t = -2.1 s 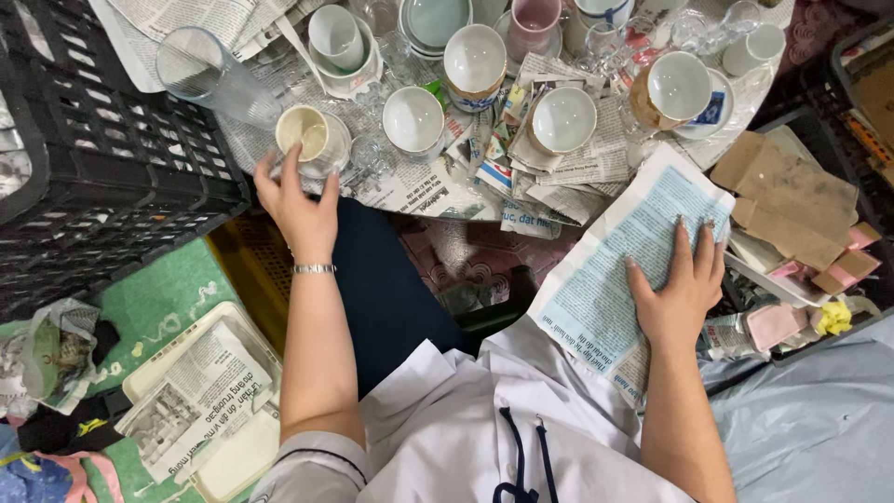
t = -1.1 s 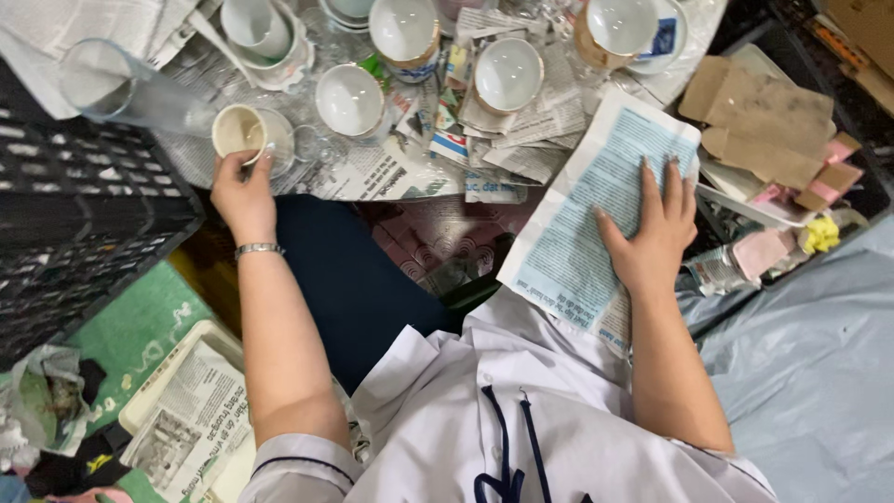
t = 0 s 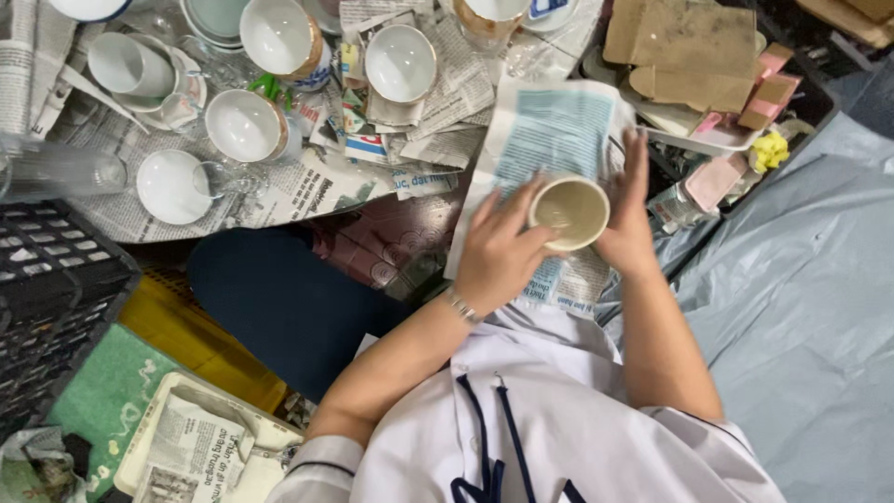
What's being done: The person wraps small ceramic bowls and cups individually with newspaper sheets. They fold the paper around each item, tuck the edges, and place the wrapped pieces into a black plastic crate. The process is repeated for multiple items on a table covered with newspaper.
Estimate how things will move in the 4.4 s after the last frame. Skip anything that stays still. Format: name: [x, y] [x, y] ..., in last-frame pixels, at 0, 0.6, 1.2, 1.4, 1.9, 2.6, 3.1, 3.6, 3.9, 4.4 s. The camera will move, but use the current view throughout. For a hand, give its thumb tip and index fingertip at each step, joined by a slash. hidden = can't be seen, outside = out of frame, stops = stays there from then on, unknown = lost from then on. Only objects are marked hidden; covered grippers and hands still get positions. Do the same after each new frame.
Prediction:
cream ceramic cup: [568, 214] [567, 220] [570, 233] [573, 224] [557, 234] [564, 234] [566, 227] [576, 216] [566, 213] [565, 217]
newspaper sheet with light blue panel: [545, 175] [558, 232] [577, 216] [582, 213] [582, 223] [573, 222] [570, 218] [547, 220] [539, 218] [571, 186]
left hand: [552, 250]/[549, 233] [560, 255]/[551, 238] [547, 271]/[550, 228] [546, 281]/[551, 220] [530, 276]/[518, 267] [560, 261]/[549, 204] [546, 236]/[551, 186] [473, 275]/[445, 247] [530, 254]/[519, 241] [525, 232]/[534, 205]
right hand: [561, 221]/[645, 138] [591, 308]/[578, 301] [568, 292]/[565, 281] [567, 276]/[566, 254] [581, 259]/[573, 242] [606, 257]/[606, 245] [560, 277]/[556, 260] [576, 254]/[577, 244] [569, 259]/[571, 244] [567, 253]/[559, 240]

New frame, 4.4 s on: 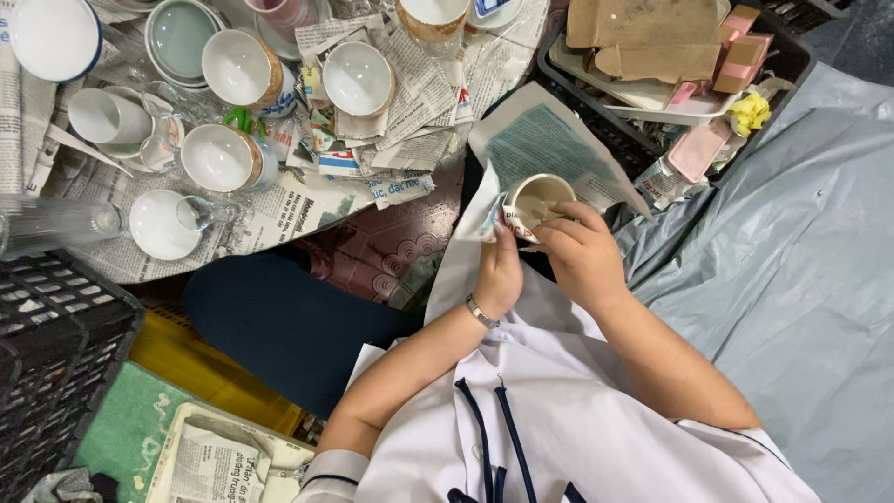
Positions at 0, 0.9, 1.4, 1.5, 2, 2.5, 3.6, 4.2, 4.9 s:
newspaper sheet with light blue panel: [545, 175] [562, 172] [570, 202] [563, 205] [565, 193] [549, 195] [545, 187] [546, 193] [553, 213]
left hand: [504, 225]/[512, 197] [552, 235]/[535, 217] [536, 231]/[516, 227] [533, 231]/[517, 226] [531, 225]/[528, 212] [522, 223]/[517, 190] [522, 206]/[528, 190] [536, 250]/[529, 208] [551, 269]/[524, 233]
right hand: [547, 243]/[536, 230] [580, 265]/[584, 255] [589, 220]/[605, 190] [593, 211]/[609, 179] [577, 231]/[563, 223] [563, 237]/[563, 212] [542, 248]/[543, 215] [545, 247]/[547, 236] [584, 215]/[585, 176]

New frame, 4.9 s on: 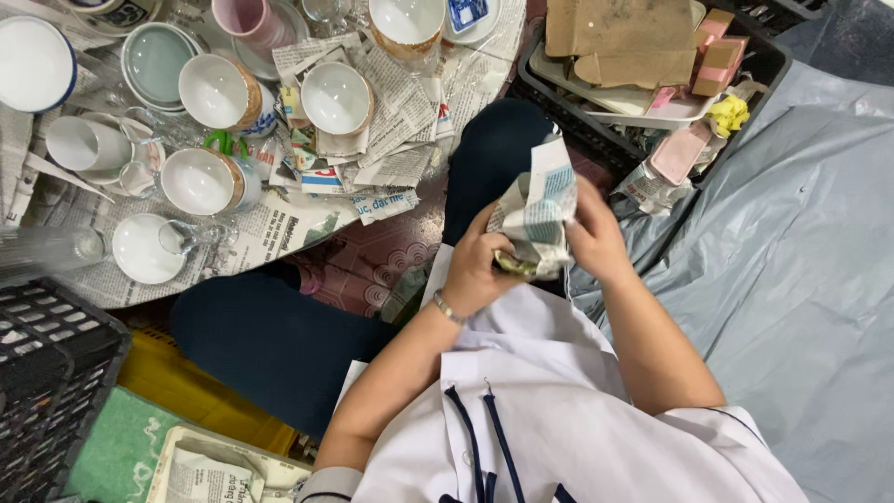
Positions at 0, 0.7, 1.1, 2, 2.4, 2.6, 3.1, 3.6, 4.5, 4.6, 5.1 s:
newspaper sheet with light blue panel: [535, 218] [533, 277] [526, 284] [505, 281] [511, 278] [502, 274] [473, 262] [487, 273] [460, 231] [461, 235] [464, 256]
left hand: [535, 273]/[506, 239] [510, 337]/[493, 234] [495, 316]/[506, 218] [470, 250]/[461, 238] [497, 256]/[492, 249] [486, 238]/[482, 259] [435, 228]/[451, 237] [451, 236]/[470, 229] [423, 185]/[442, 181] [428, 188]/[445, 185] [420, 195]/[465, 176]
right hand: [565, 219]/[564, 181] [580, 268]/[579, 233] [553, 247]/[547, 267] [516, 244]/[535, 268] [516, 221]/[524, 252] [504, 210]/[514, 236] [485, 224]/[473, 222] [494, 219]/[496, 243] [451, 190]/[450, 188] [452, 193]/[456, 195] [467, 219]/[468, 224]

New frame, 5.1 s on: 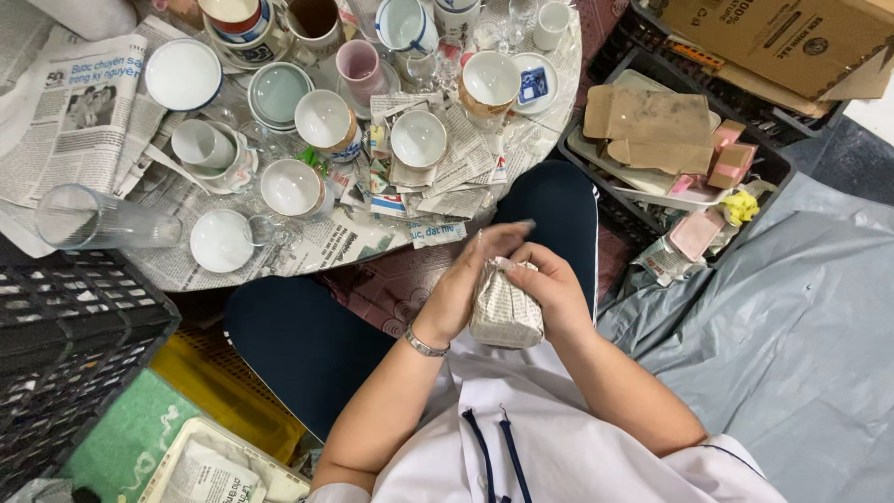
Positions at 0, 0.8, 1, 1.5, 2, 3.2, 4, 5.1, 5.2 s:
newspaper sheet with light blue panel: [506, 303] [512, 263] [508, 277] [499, 266] [481, 281] [442, 281] [435, 274] [229, 303] [199, 290]
left hand: [481, 241]/[520, 232] [506, 298]/[489, 230] [488, 272]/[498, 244] [471, 265]/[488, 240] [450, 243]/[484, 229] [439, 285]/[415, 245] [451, 300]/[386, 255] [232, 330]/[212, 312] [189, 320]/[181, 297]
right hand: [513, 270]/[513, 275] [527, 285]/[539, 282] [522, 302]/[521, 289] [506, 303]/[496, 274] [474, 313]/[472, 242] [464, 245]/[444, 238] [450, 249]/[433, 231] [240, 280]/[214, 267] [204, 295]/[177, 255]

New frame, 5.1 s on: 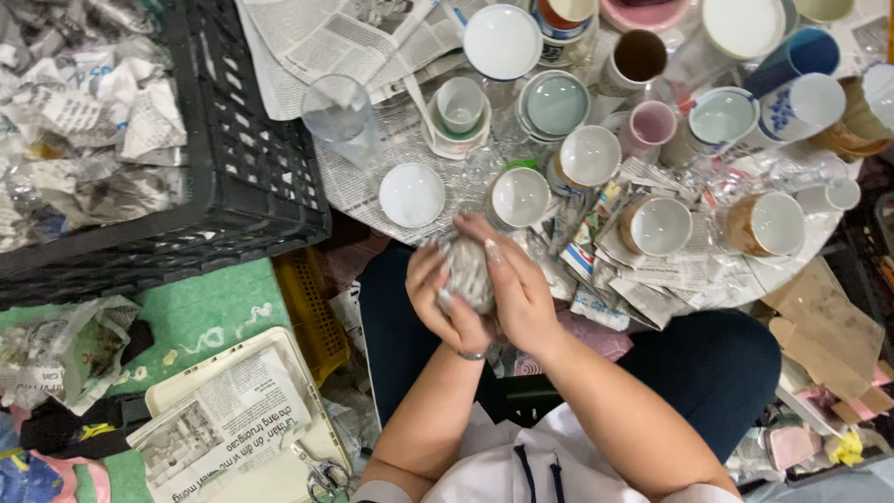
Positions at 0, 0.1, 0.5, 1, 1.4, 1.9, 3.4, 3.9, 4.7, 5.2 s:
newspaper sheet with light blue panel: [467, 272] [447, 243] [401, 176] [395, 139] [393, 137] [396, 129] [397, 135] stops
left hand: [456, 299]/[445, 270] [416, 261]/[416, 234] [369, 199]/[367, 175] [431, 224]/[407, 185] [429, 240]/[419, 197] [434, 244]/[415, 198] [446, 255]/[417, 207] [448, 259]/[418, 209] [451, 252]/[424, 209] [436, 238]/[408, 204]
right hand: [494, 261]/[469, 231] [453, 253]/[447, 200] [386, 187]/[379, 133] [390, 171]/[367, 110] [383, 167]/[365, 91] [384, 160]/[366, 88] [388, 171]/[375, 99] [384, 170]/[378, 96] [384, 180]/[368, 95] [546, 252]/[558, 211]

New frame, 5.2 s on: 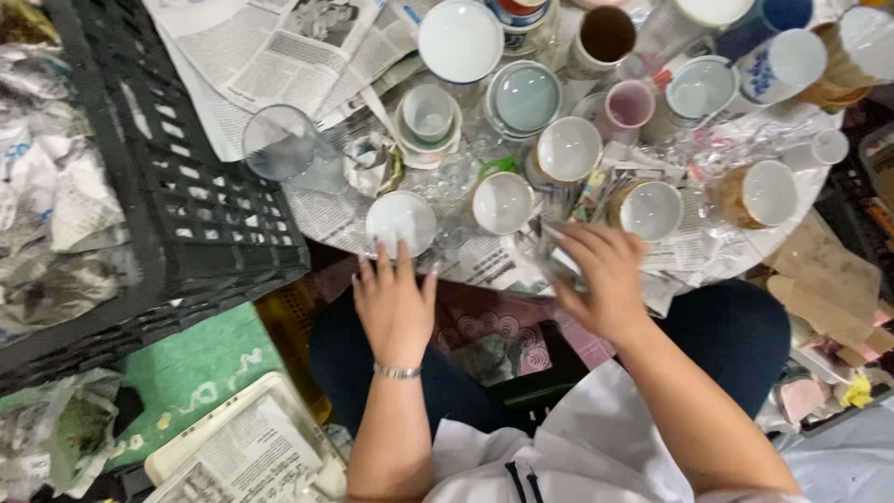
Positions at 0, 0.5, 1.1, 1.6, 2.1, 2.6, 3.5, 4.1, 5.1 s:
folded newspaper piece with blue headline: hidden [632, 293] [632, 293] [622, 290] [615, 288] [559, 276] [641, 295] [622, 286] [612, 256]
left hand: [434, 273]/[399, 242] [575, 296]/[556, 302] [594, 277]/[587, 250] [601, 307]/[576, 296] [590, 291]/[580, 299] [518, 301]/[518, 291] [585, 302]/[579, 283] [600, 317]/[568, 256] [605, 314]/[598, 305]
right hand: [551, 275]/[558, 234] [661, 277]/[679, 253] [601, 301]/[620, 248] [622, 280]/[628, 249] [622, 278]/[627, 248] [613, 295]/[629, 256] [633, 285]/[634, 254] [607, 302]/[590, 278] [628, 291]/[606, 284]

